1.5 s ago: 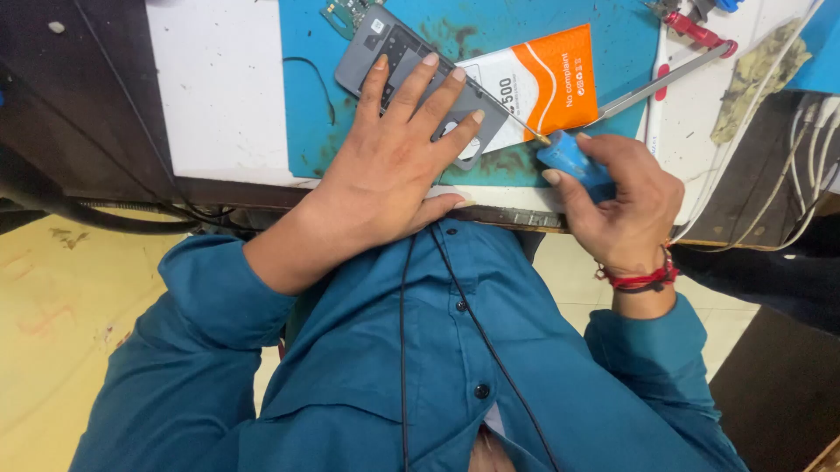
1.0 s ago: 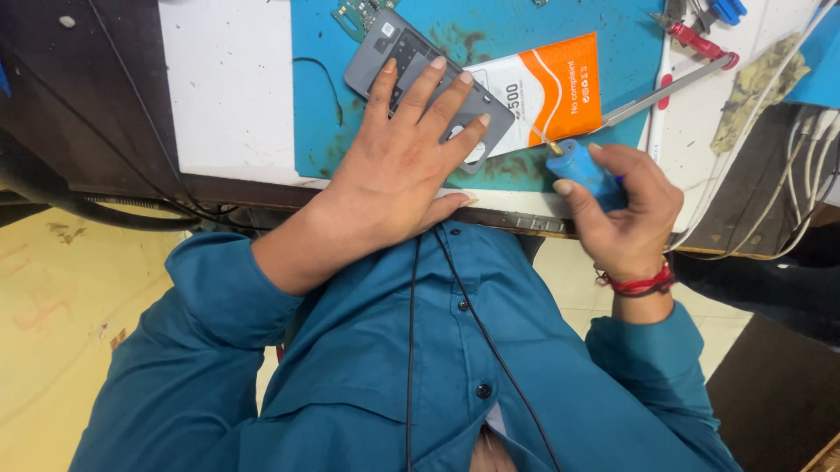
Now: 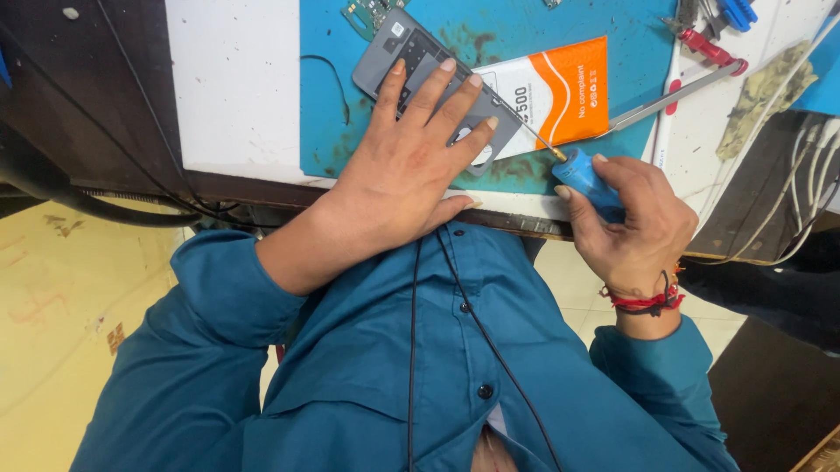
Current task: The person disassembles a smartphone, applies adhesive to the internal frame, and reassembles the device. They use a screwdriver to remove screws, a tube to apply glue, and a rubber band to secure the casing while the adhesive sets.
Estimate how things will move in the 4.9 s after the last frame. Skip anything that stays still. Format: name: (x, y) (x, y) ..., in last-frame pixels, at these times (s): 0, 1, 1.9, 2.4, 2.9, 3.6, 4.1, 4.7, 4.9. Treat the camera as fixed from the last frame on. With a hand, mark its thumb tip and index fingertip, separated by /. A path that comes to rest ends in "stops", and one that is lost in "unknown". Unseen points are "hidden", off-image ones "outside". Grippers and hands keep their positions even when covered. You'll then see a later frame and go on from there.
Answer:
blue rotary tool with metal tip: (587, 181) (582, 194) (562, 189) (568, 183) (572, 196) (575, 229) (573, 209) (564, 205) (563, 204)
gray phone back cover: (436, 90) (432, 93) (431, 86) (435, 83) (446, 81) (469, 80) (453, 91) (446, 100) (445, 100)
left hand: (469, 200)/(491, 120) (469, 200)/(488, 122) (475, 198)/(487, 109) (473, 196)/(489, 107) (482, 170)/(487, 104) (464, 122)/(504, 75) (465, 128)/(492, 87) (467, 125)/(480, 89) (471, 121)/(478, 88)
right hand: (564, 185)/(600, 167) (562, 201)/(591, 181) (541, 190)/(576, 165) (545, 183)/(581, 159) (562, 206)/(577, 176) (583, 229)/(573, 198) (571, 209)/(577, 180) (557, 207)/(567, 175) (555, 205)/(567, 175)

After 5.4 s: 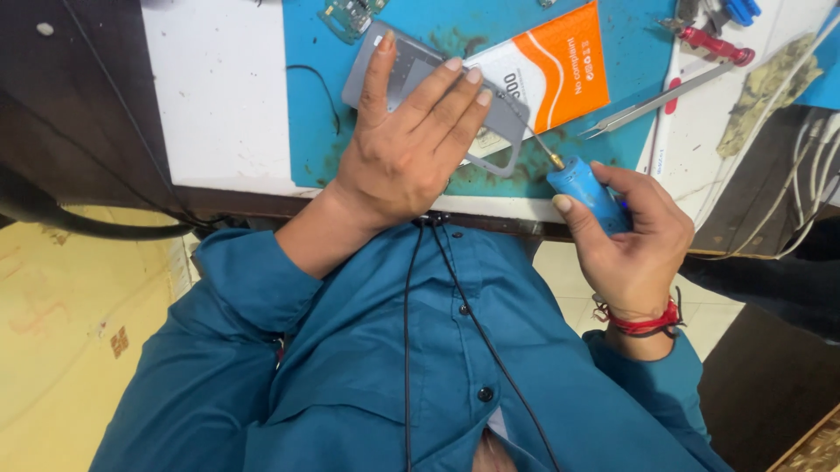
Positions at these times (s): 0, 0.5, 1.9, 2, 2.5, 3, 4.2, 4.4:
blue rotary tool with metal tip: (587, 194) (574, 190) (588, 187) (591, 185) (574, 180) (569, 178) (594, 189) (580, 182)
right hand: (564, 199)/(598, 175) (556, 195)/(586, 169) (566, 194)/(600, 166) (564, 190)/(601, 168) (551, 186)/(583, 158) (547, 181)/(578, 156) (570, 192)/(604, 171) (559, 189)/(590, 165)

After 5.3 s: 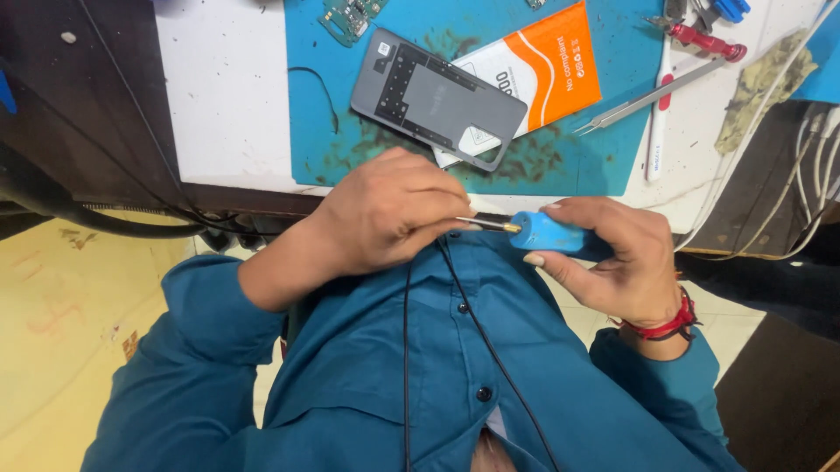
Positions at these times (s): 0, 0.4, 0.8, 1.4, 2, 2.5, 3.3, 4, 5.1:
blue rotary tool with metal tip: (554, 235) (535, 249) (528, 247) (599, 177) (528, 123) (552, 122) (554, 185) (554, 175) (610, 200)
gray phone back cover: (438, 101) (438, 101) (438, 101) (438, 101) (433, 106) (458, 113) (469, 79) stops
left hand: (460, 228)/(467, 213) (417, 215)/(418, 213) (386, 199)/(392, 201) (308, 107)/(296, 132) (428, 60)/(418, 54) (407, 68)/(373, 20) (439, 138)/(439, 74) (446, 142)/(443, 78) (452, 141)/(445, 80)
right hand: (535, 257)/(557, 213) (520, 278)/(536, 228) (512, 279)/(527, 225) (571, 186)/(611, 153) (481, 136)/(542, 103) (516, 132)/(562, 103) (532, 199)/(562, 161) (541, 194)/(567, 155) (588, 213)/(617, 183)

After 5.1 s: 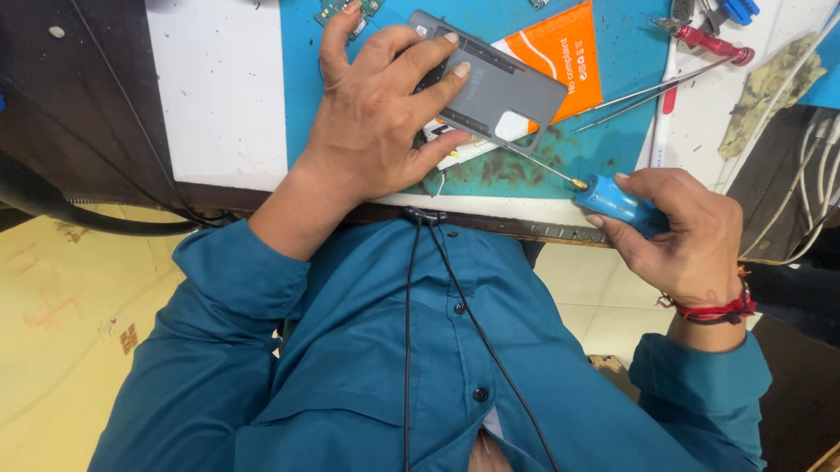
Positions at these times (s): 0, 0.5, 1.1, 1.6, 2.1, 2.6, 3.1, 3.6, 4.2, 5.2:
blue rotary tool with metal tip: (619, 205) (624, 209) (623, 219) (567, 255) (584, 270) (758, 96) outside stops
gray phone back cover: (480, 83) (482, 84) (477, 92) (478, 84) (478, 84) (478, 84) (467, 50) outside (501, 20) (461, 39)
orange and white packet: (520, 79) (520, 79) (520, 79) (520, 79) (520, 79) (520, 79) (521, 72) (558, 14) (542, 14) (496, 33)
left hand: (458, 140)/(452, 77) (460, 140)/(453, 78) (472, 159)/(457, 81) (474, 226)/(477, 215) (412, 198)/(421, 194) (302, 74)/(267, 62) (469, 110)/outside outside (514, 86)/outside (458, 75)/outside
right hand: (594, 215)/(624, 186) (595, 223)/(626, 192) (579, 226)/(615, 189) (530, 256)/(549, 209) (542, 273)/(561, 219) (702, 126)/(758, 85) (568, 117)/(590, 79) (490, 99)/(503, 56) outside outside

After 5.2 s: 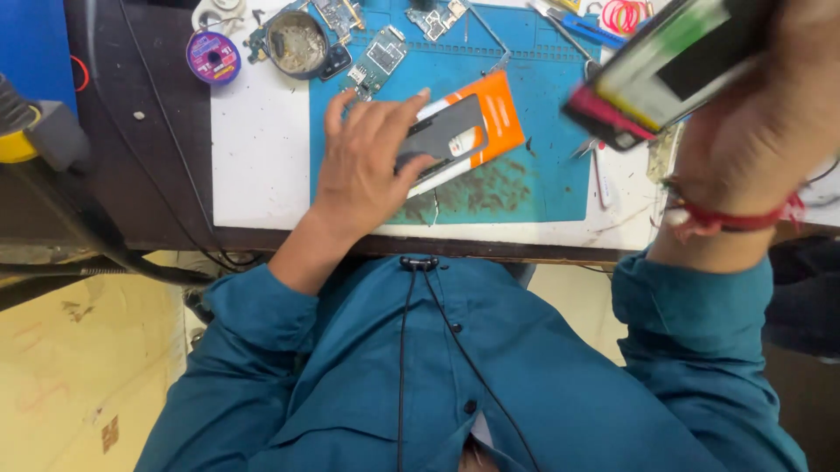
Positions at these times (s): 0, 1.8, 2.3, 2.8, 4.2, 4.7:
gray phone back cover: (430, 138) (442, 83) stops
orange and white packet: (455, 132) (467, 166) stops
opened smartphone with exposed battery: (676, 63) (468, 149) (468, 149) (468, 149) (445, 168) (446, 168)
yellow and blue glue tube: hidden hidden (448, 175) (410, 208) (480, 125) (471, 110)
left hand: (432, 162)/(423, 92) (345, 110)/(344, 71) (387, 154)/(409, 134) (329, 168)/(354, 156) (442, 209)/(402, 213) (442, 206)/(410, 206)

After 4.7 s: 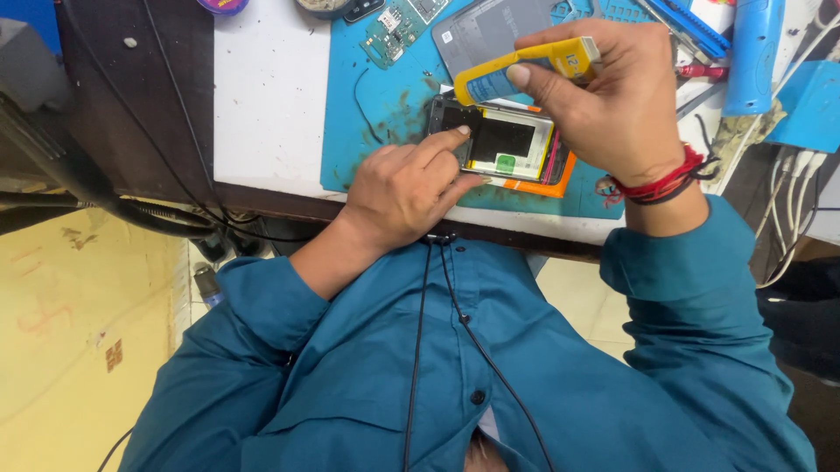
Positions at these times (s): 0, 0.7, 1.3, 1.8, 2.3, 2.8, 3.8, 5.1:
yellow and blue glue tube: (522, 71) (585, 90) (640, 109) (534, 120) (497, 125) (470, 177) (478, 207) (529, 203)
left hand: (478, 181)/(441, 177) (481, 180)/(440, 181) (477, 180)/(436, 184) (466, 180)/(414, 170) (459, 180)/(411, 170) (452, 174)/(410, 170) (439, 182)/(414, 166) (441, 180)/(426, 177)
right hand: (518, 72)/(520, 51) (586, 85)/(590, 70) (639, 104)/(650, 93) (538, 120)/(546, 101) (497, 132)/(508, 115) (489, 200)/(472, 161) (485, 221)/(484, 199) (533, 205)/(536, 187)

